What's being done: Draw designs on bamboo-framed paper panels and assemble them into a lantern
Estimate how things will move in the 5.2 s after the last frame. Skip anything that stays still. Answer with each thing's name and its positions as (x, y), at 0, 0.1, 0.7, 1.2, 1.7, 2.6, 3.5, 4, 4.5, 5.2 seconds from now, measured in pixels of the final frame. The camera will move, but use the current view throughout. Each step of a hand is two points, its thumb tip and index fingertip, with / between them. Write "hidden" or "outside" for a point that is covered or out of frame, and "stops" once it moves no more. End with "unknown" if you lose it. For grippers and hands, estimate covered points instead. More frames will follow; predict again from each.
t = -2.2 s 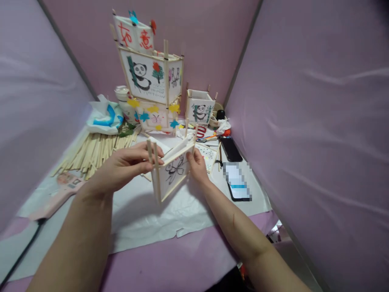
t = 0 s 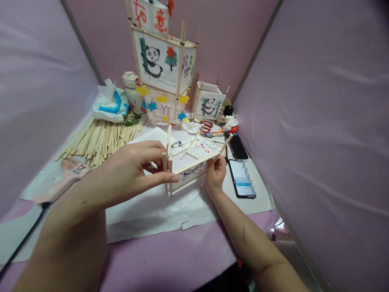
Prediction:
bamboo-framed panel with green and red drawing: (168, 158) (169, 156) (176, 154) (175, 155) (157, 161) (152, 181) (152, 179) (152, 182) (156, 166) (157, 162)
left hand: (178, 176)/(168, 175) (178, 173)/(169, 175) (170, 174)/(179, 174) (169, 168)/(178, 171) (174, 166)/(174, 169) (174, 170)/(178, 172) (175, 175)/(178, 176) (175, 174)/(179, 176) (172, 170)/(170, 178) (171, 169)/(170, 177)
right hand: (211, 157)/(211, 163) (210, 157)/(210, 163) (210, 159)/(208, 163) (211, 159)/(209, 162) (212, 158)/(211, 161) (214, 160)/(215, 163) (212, 160)/(213, 164) (212, 160)/(212, 164) (211, 165)/(216, 155) (207, 167)/(234, 147)

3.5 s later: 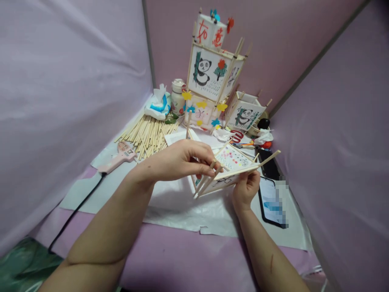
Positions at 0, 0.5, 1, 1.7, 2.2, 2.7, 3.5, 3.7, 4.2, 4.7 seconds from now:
bamboo-framed panel with dark ink drawing: (226, 181) (226, 182) (228, 180) (230, 179) (223, 180) (217, 180) (219, 174) (220, 174) (222, 174) (226, 178)
bamboo-framed panel with green and red drawing: (196, 173) (195, 176) (201, 162) (203, 159) (202, 169) (189, 177) (191, 172) (192, 170) (194, 170) (199, 172)
left hand: (217, 174)/(218, 177) (218, 174)/(219, 176) (215, 169)/(211, 177) (214, 168)/(210, 176) (214, 168)/(212, 173) (214, 171)/(214, 176) (214, 163)/(214, 167) (213, 163)/(214, 166) (214, 169)/(214, 171) (218, 171)/(217, 174)
right hand: (246, 170)/(244, 174) (246, 170)/(243, 175) (244, 175)/(250, 166) (241, 176)/(276, 162) (197, 190)/(212, 160) (209, 181)/(207, 177) (208, 172)/(208, 170) (207, 172)/(208, 170) (208, 173)/(210, 176) (211, 177)/(213, 179)

